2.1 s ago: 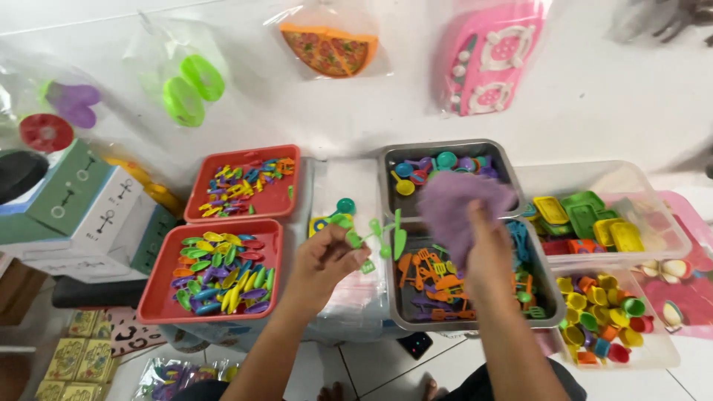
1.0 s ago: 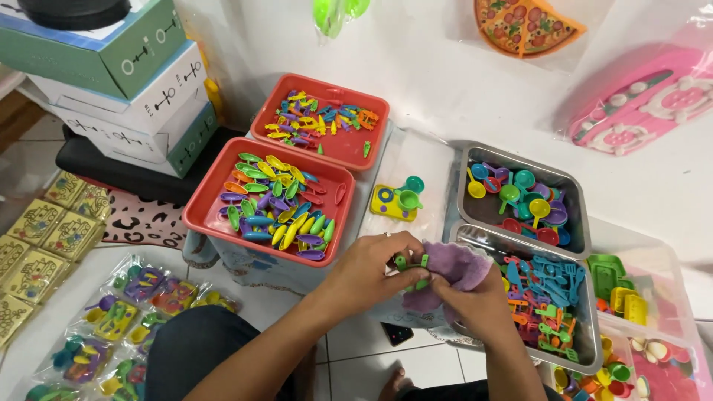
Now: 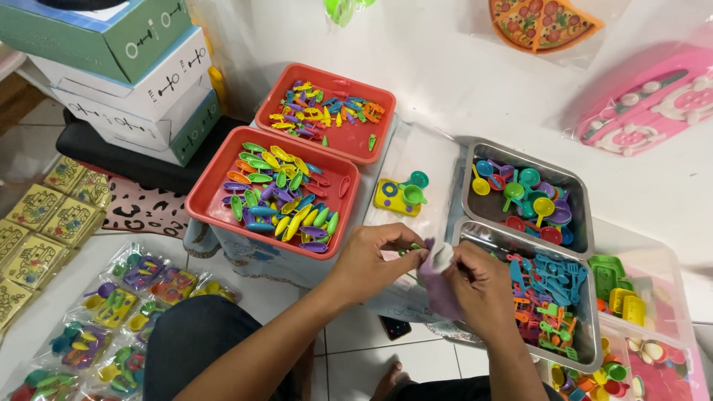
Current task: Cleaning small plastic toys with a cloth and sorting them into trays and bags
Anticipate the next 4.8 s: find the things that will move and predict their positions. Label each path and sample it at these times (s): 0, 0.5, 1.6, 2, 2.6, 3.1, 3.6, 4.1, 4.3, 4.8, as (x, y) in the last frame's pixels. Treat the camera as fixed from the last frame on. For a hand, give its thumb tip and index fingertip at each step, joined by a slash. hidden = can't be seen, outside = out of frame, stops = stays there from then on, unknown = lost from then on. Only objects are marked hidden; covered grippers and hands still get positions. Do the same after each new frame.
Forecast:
purple cloth: (439, 278) (439, 281) (453, 275) (451, 276) (448, 286) (450, 273) (453, 283) (440, 271) (448, 270) (432, 272)
green toy utensil set: (412, 248) hidden (427, 252) (435, 253) (432, 260) (432, 238) (438, 253) (429, 224) (443, 231) (431, 242)
left hand: (420, 258)/(423, 249) (417, 265)/(426, 256) (414, 256)/(419, 241) (418, 251)/(420, 237) (425, 260)/(425, 248) (413, 243)/(410, 231) (424, 258)/(425, 251) (415, 240)/(410, 229) (432, 267)/(425, 242) (422, 267)/(424, 245)
right hand: (442, 265)/(435, 262) (440, 275)/(434, 258) (465, 243)/(468, 264) (457, 260)/(459, 236) (455, 263)/(452, 260) (471, 251)/(452, 240) (454, 260)/(455, 247) (502, 255)/(439, 227) (463, 248)/(447, 244) (438, 262)/(441, 252)

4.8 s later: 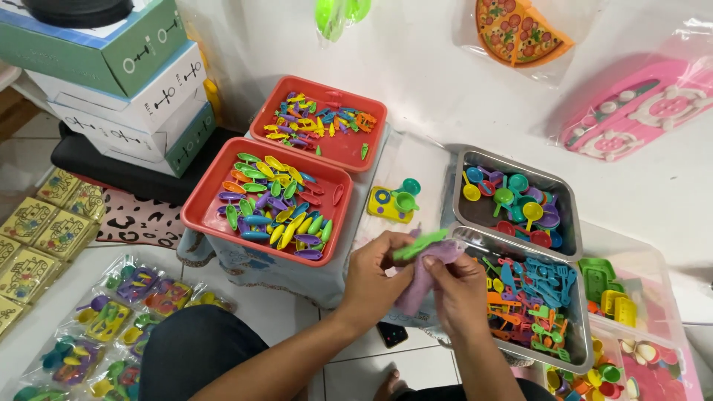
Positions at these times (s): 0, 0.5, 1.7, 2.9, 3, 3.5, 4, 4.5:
purple cloth: (423, 274) (437, 264) (530, 231) (478, 236) (475, 239) (452, 245) (460, 260) (447, 266)
green toy utensil set: (421, 244) (425, 241) (413, 174) stops
small yellow toy pieces: hidden hidden hidden (417, 198) (429, 218) (438, 225) (443, 243) (430, 244)
left hand: (413, 269)/(414, 247) (424, 264)/(423, 249) (410, 154)/(403, 137) (414, 203)/(415, 186) (427, 229)/(428, 214) (433, 236)/(433, 215) (450, 254)/(450, 234) (432, 257)/(431, 240)
right hand: (429, 264)/(432, 254) (450, 247)/(452, 250) (549, 231)/(550, 223) (498, 233)/(491, 240) (494, 235)/(486, 232) (467, 242)/(463, 234) (450, 251)/(456, 254) (449, 250)/(453, 254)

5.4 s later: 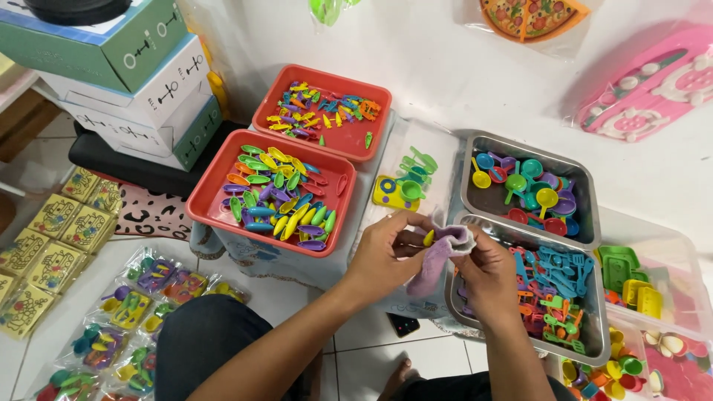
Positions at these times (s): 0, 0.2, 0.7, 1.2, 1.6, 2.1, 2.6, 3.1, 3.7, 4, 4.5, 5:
purple cloth: (438, 257) (434, 258) (438, 263) (442, 254) (462, 240) (446, 242) (445, 253) (449, 264) (445, 260) (459, 253) (443, 258) (440, 250)
small yellow toy pieces: (429, 237) (428, 238) (430, 236) (431, 234) (422, 221) (419, 216) (435, 223) (440, 230) (441, 260) (449, 254) (422, 241) (436, 240)
left hand: (439, 252)/(435, 227) (436, 248)/(431, 233) (444, 253)/(439, 238) (441, 246)/(434, 232) (424, 242)/(416, 225) (423, 238)/(418, 226) (436, 247)/(447, 235) (439, 263)/(433, 254) (442, 265)/(432, 229) (457, 276)/(450, 233) (432, 251)/(433, 224) (441, 248)/(431, 236)
right hand: (448, 250)/(443, 246) (444, 247)/(443, 249) (450, 252)/(446, 258) (464, 243)/(453, 256) (480, 240)/(463, 222) (466, 236)/(451, 228) (452, 257)/(453, 232) (459, 257)/(447, 233) (476, 243)/(435, 248) (483, 239)/(459, 246) (480, 238)/(462, 279) (446, 236)/(439, 237)

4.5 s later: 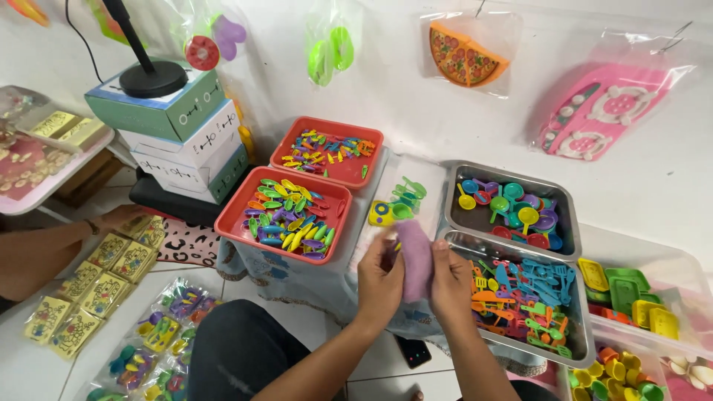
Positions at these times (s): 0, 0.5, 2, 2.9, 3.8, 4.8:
purple cloth: (414, 258) (421, 259) (523, 231) (475, 236) (415, 276) (419, 282)
small yellow toy pieces: (398, 246) (407, 243) (419, 207) stops
small green toy pieces: hidden hidden hidden (422, 230) (394, 248) (400, 253)
left hand: (404, 253)/(404, 230) (409, 248)/(401, 238) (306, 202)/(308, 187) (421, 242)/(419, 230) (389, 259)/(392, 242) (393, 264)/(405, 244)
right hand: (443, 241)/(431, 276) (421, 244)/(422, 250) (562, 231)/(548, 215) (500, 238)/(491, 232) (420, 266)/(413, 257) (429, 257)/(421, 262)

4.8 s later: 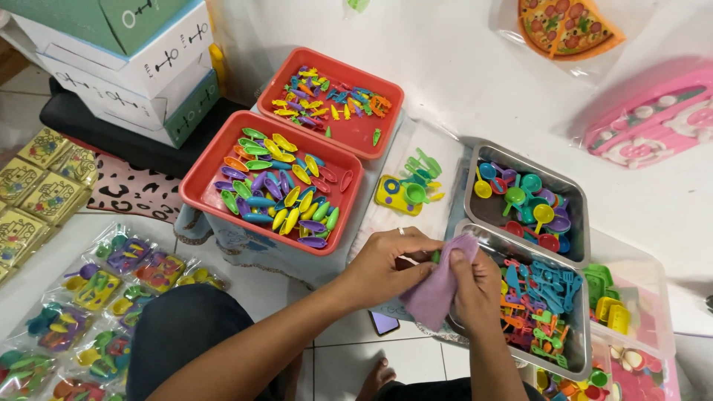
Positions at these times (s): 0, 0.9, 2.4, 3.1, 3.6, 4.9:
purple cloth: (440, 284) (432, 263) (527, 250) (465, 251) (451, 264) (552, 237)
small green toy pieces: (436, 257) (442, 232) (407, 213) stops
left hand: (426, 272)/(447, 250) (433, 249)/(433, 235) (416, 221)/(422, 203) (468, 247)/(469, 220) (448, 266)/(461, 247) (405, 272)/(414, 251)
right hand: (457, 257)/(444, 260) (441, 252)/(444, 256) (569, 235)/(564, 231) (483, 251)/(491, 237) (472, 261)/(481, 236) (585, 226)/(578, 214)

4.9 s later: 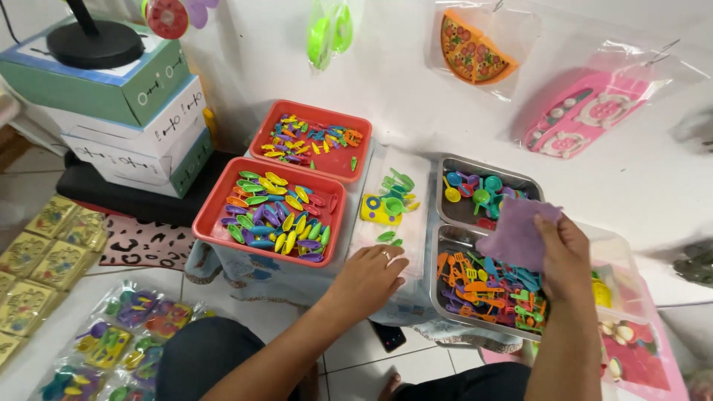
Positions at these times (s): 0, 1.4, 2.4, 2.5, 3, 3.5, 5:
purple cloth: (519, 234) (433, 167) stops
clear plastic bag: (390, 228) (386, 246) (392, 257) (395, 258) (382, 254) (396, 251) (395, 247)
left hand: (400, 279)/(405, 260) (383, 274)/(382, 253) (377, 238)/(378, 242) (379, 237)/(380, 241) (341, 231)/(351, 222) (319, 217)/(367, 206) (371, 245)/(373, 238)
right hand: (542, 220)/(536, 212) (396, 237)/(398, 227) (395, 230)/(390, 217) (394, 226)/(387, 215) (388, 212)/(391, 201) (404, 259)/(410, 241) (422, 226)/(428, 213)

